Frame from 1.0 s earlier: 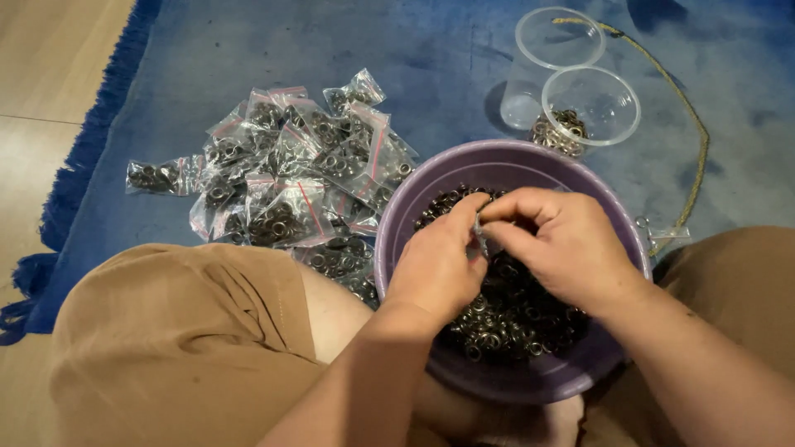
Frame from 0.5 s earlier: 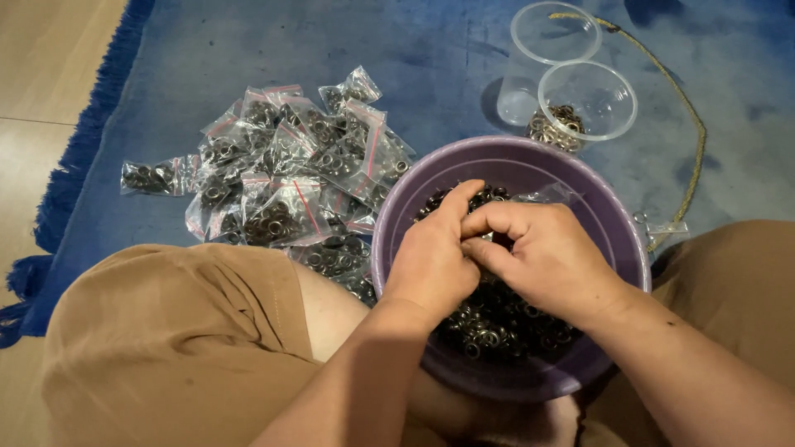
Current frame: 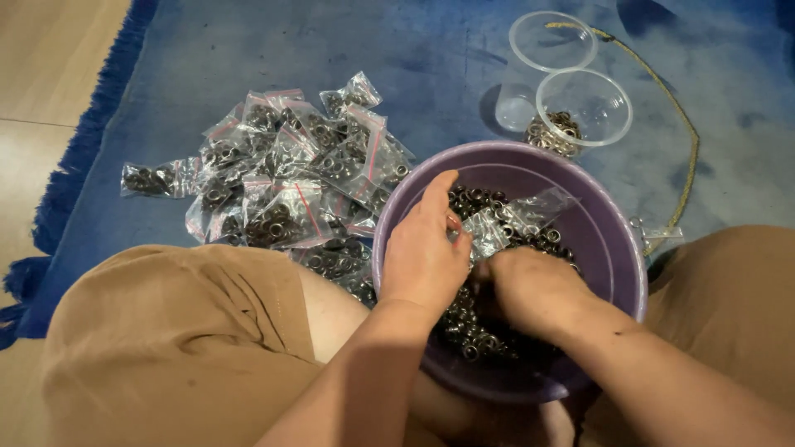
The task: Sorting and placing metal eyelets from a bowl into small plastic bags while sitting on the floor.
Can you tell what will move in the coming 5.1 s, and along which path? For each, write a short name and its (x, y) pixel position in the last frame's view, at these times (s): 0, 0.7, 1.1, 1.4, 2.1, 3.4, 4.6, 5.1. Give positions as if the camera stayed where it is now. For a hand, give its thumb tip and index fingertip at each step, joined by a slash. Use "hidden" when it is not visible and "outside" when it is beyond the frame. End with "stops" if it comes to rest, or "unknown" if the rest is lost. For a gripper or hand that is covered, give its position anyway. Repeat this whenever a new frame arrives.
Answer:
small clear zip bag: (455, 226) (465, 237) (457, 230) (452, 225) (477, 224) hidden (470, 249) (453, 229)
left hand: (463, 237)/(452, 176) (466, 251)/(463, 185) (466, 252)/(475, 180) (463, 236)/(451, 176) (472, 261)/(481, 193) (461, 254)/(477, 187) (475, 255)/(485, 191) (456, 235)/(453, 178)
right hand: (493, 296)/(484, 296) (501, 240)/(501, 237) (465, 252)/(461, 248) (513, 253)/(507, 241) (470, 253)/(470, 255) (469, 252)/(468, 255) (470, 247)/(467, 240) (511, 250)/(507, 231)

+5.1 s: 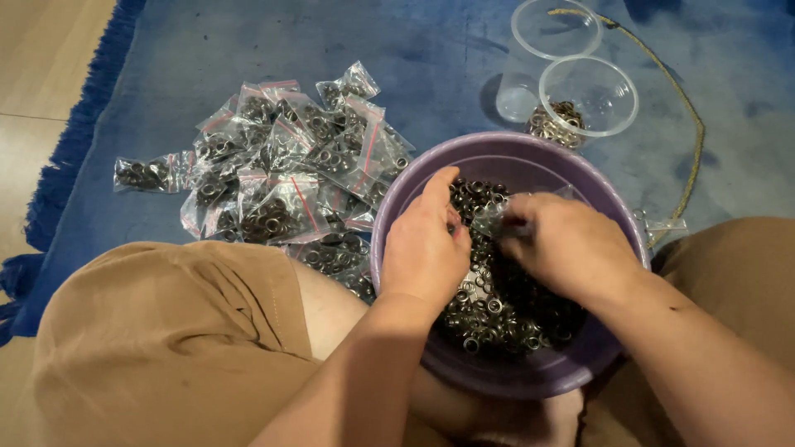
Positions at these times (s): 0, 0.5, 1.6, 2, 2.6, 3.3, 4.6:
small clear zip bag: (453, 225) (463, 235) (450, 223) (445, 219) (466, 236) hidden hidden
left hand: (456, 231)/(453, 172) (466, 242)/(465, 181) (470, 245)/(483, 182) (452, 224)/(445, 168) (471, 244)/(472, 184) (473, 249)/(477, 180) (467, 250)/(486, 186)
right hand: (513, 245)/(508, 225) (511, 248)/(511, 236) (470, 244)/(466, 244) (457, 307)/(449, 299) (488, 219)/(480, 214) (479, 239)/(457, 230) (475, 236)/(473, 236)

